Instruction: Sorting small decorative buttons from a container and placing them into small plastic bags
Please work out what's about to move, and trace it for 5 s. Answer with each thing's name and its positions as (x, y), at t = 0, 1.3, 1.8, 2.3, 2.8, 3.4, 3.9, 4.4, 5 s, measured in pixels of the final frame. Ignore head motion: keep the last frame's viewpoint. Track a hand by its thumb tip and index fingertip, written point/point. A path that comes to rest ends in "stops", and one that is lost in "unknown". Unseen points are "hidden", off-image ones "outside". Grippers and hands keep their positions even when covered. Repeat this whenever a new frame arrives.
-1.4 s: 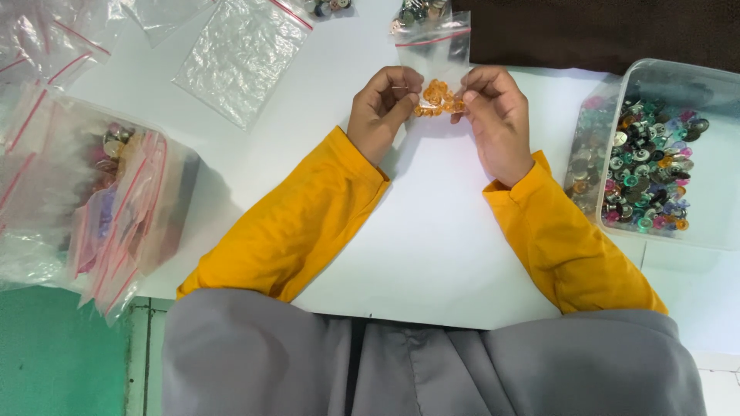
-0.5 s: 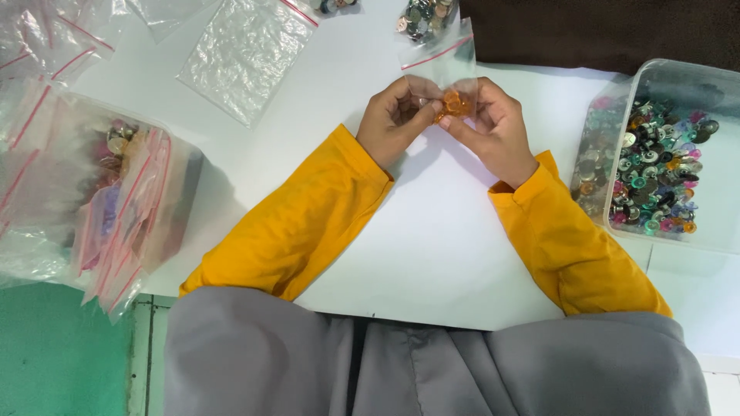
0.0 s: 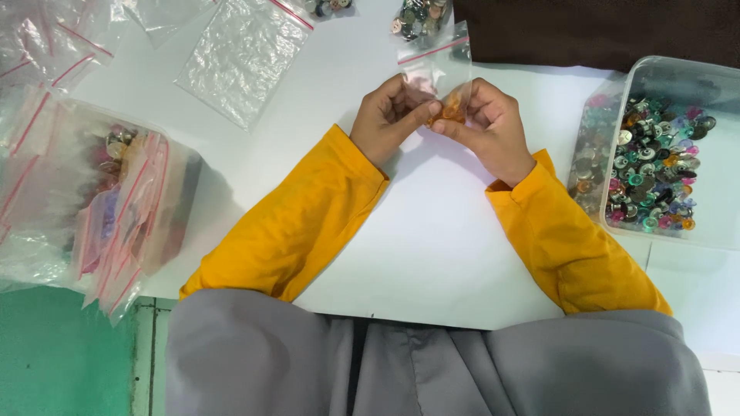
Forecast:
small zip bag of orange buttons: (441, 79) (441, 74) (454, 72) (456, 77) (453, 81) (452, 78) (438, 78) (437, 85) (442, 88)
left hand: (437, 107)/(427, 105) (440, 117)/(432, 111) (436, 109)/(433, 109) (439, 113)/(437, 115) (432, 114)/(425, 117) (444, 119)/(444, 103) (428, 107)/(432, 89) (438, 113)/(431, 99) (437, 115)/(431, 106)
right hand: (432, 126)/(452, 114) (446, 111)/(455, 104) (450, 102)/(453, 101) (454, 102)/(453, 100) (442, 113)/(439, 106) (452, 103)/(447, 100) (459, 99)/(461, 91) (439, 119)/(442, 99) (441, 116)/(446, 105)

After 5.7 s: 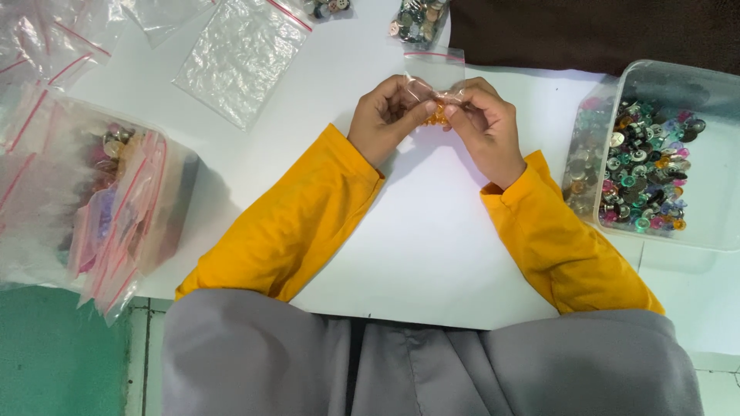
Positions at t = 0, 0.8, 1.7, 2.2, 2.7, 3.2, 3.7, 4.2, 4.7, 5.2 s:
small zip bag of orange buttons: (435, 88) (436, 91) (428, 94) (431, 91) (432, 121) (429, 126) (427, 133) (426, 141) (423, 124) (425, 128)
left hand: (433, 105)/(426, 96) (435, 112)/(432, 94) (435, 112)/(433, 106) (435, 110)/(435, 98) (411, 132)/(437, 109) (420, 92)/(424, 102) (429, 99)/(428, 110) (435, 102)/(429, 118) (410, 81)/(401, 101) (423, 94)/(420, 100)
right hand: (447, 108)/(447, 107) (440, 113)/(446, 100) (434, 123)/(446, 102) (444, 111)/(449, 103) (456, 97)/(457, 108) (461, 94)/(462, 105) (453, 96)/(461, 112) (440, 106)/(444, 112) (456, 92)/(457, 106) (453, 94)/(453, 105)

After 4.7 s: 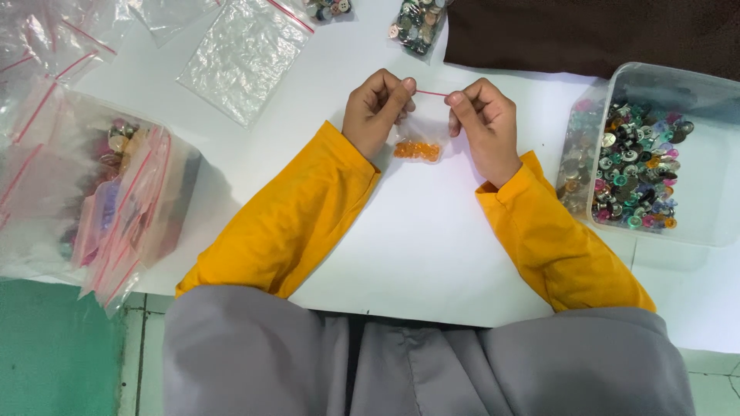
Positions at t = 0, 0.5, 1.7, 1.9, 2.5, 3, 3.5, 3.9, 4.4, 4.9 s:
small zip bag of orange buttons: (422, 124) (424, 128) (415, 123) (411, 116) (430, 98) (332, 154) (73, 124) (111, 132) (109, 144) (109, 144)
left hand: (410, 84)/(400, 103) (422, 96)/(419, 102) (410, 80)/(396, 100) (402, 72)/(396, 91) (421, 127)/(417, 110) (316, 184)/(308, 178) (125, 198)/(36, 170) (82, 194)/(85, 174) (137, 211)/(25, 188) (400, 189)/(395, 167)
right hand: (453, 94)/(455, 108) (451, 96)/(451, 107) (457, 91)/(450, 108) (422, 126)/(423, 129) (425, 118)/(429, 114) (326, 186)/(320, 173) (82, 107)/(62, 115) (120, 118)/(110, 124) (124, 126)/(84, 90) (411, 180)/(404, 160)

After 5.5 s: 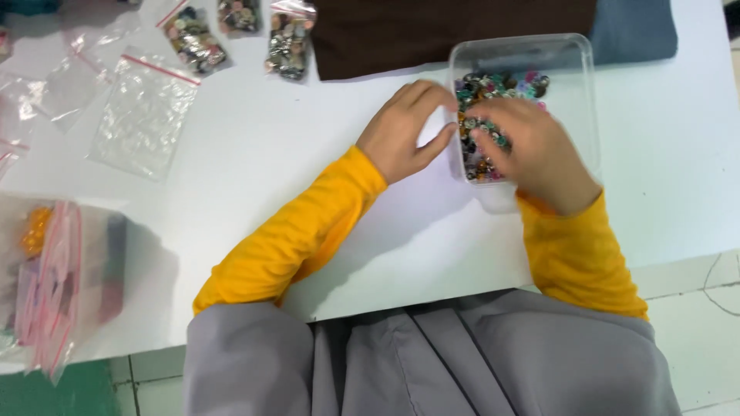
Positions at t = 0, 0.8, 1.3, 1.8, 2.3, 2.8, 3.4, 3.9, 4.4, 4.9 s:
dark brown round button: hidden hidden hidden hidden hidden hidden hidden (509, 85) (493, 79) (338, 131)
dark brown round button: hidden hidden hidden hidden hidden hidden hidden (517, 97) (550, 71) (444, 103)
left hand: (456, 125)/(455, 109) (475, 113)/(479, 117) (484, 101)/(494, 95) (490, 140)/(513, 65) (472, 106)/(480, 101) (485, 119)/(497, 118) (488, 112)/(497, 104) (510, 88)/(506, 84) (493, 86)/(492, 64) (342, 136)/(337, 123)
right hand: (474, 131)/(470, 113) (505, 128)/(501, 112) (538, 93)/(526, 86) (510, 107)/(511, 87) (515, 122)/(512, 110) (521, 112)/(507, 90) (522, 109)/(520, 99) (524, 95)/(524, 87) (565, 65)/(559, 66) (372, 206)/(366, 203)

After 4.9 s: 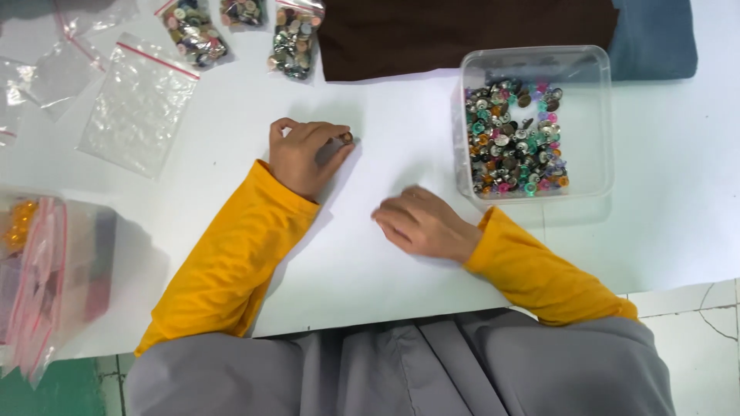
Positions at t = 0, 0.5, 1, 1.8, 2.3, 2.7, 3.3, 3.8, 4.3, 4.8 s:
dark brown round button: (459, 114) (370, 134) (377, 129) (381, 123) stops
dark brown round button: hidden hidden hidden hidden hidden hidden hidden (523, 119) (531, 114) (558, 71)
left hand: (350, 143)/(346, 130) (342, 140)/(341, 131) (343, 138)/(340, 130) (360, 155)/(360, 137) (496, 122)/(513, 104) (499, 125)/(494, 122) (502, 126)/(508, 108) (499, 123)/(496, 125) (497, 134)/(506, 124) (527, 92)/(519, 92)
right hand: (377, 219)/(371, 216) (365, 137)/(369, 134) (371, 134)/(374, 126) (370, 195)/(361, 186) (525, 127)/(511, 94) (520, 132)/(520, 125) (530, 123)/(523, 117) (540, 124)/(527, 115) (543, 118)/(532, 114) (556, 78)/(562, 59)

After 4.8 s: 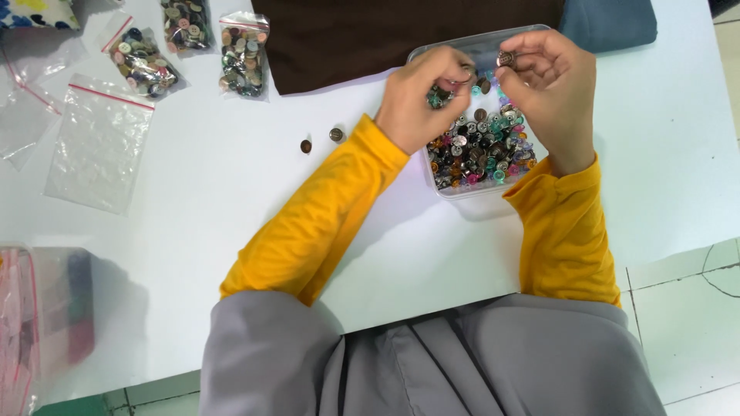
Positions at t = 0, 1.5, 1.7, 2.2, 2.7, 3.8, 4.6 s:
dark brown round button: (468, 72) (237, 162) (234, 160) (241, 164) stops
dark brown round button: (505, 59) (274, 147) stops
left hand: (467, 87)/(458, 89) (242, 170)/(239, 159) (233, 163)/(234, 159) (243, 166)/(236, 161) (352, 195)/(353, 186) (448, 97)/(449, 96) (460, 85)/(468, 66)
right hand: (498, 69)/(500, 48) (261, 161)/(260, 151) (302, 148)/(292, 134) (330, 141)/(321, 132) (384, 183)/(374, 170) (491, 129)/(483, 121) (516, 70)/(513, 67)

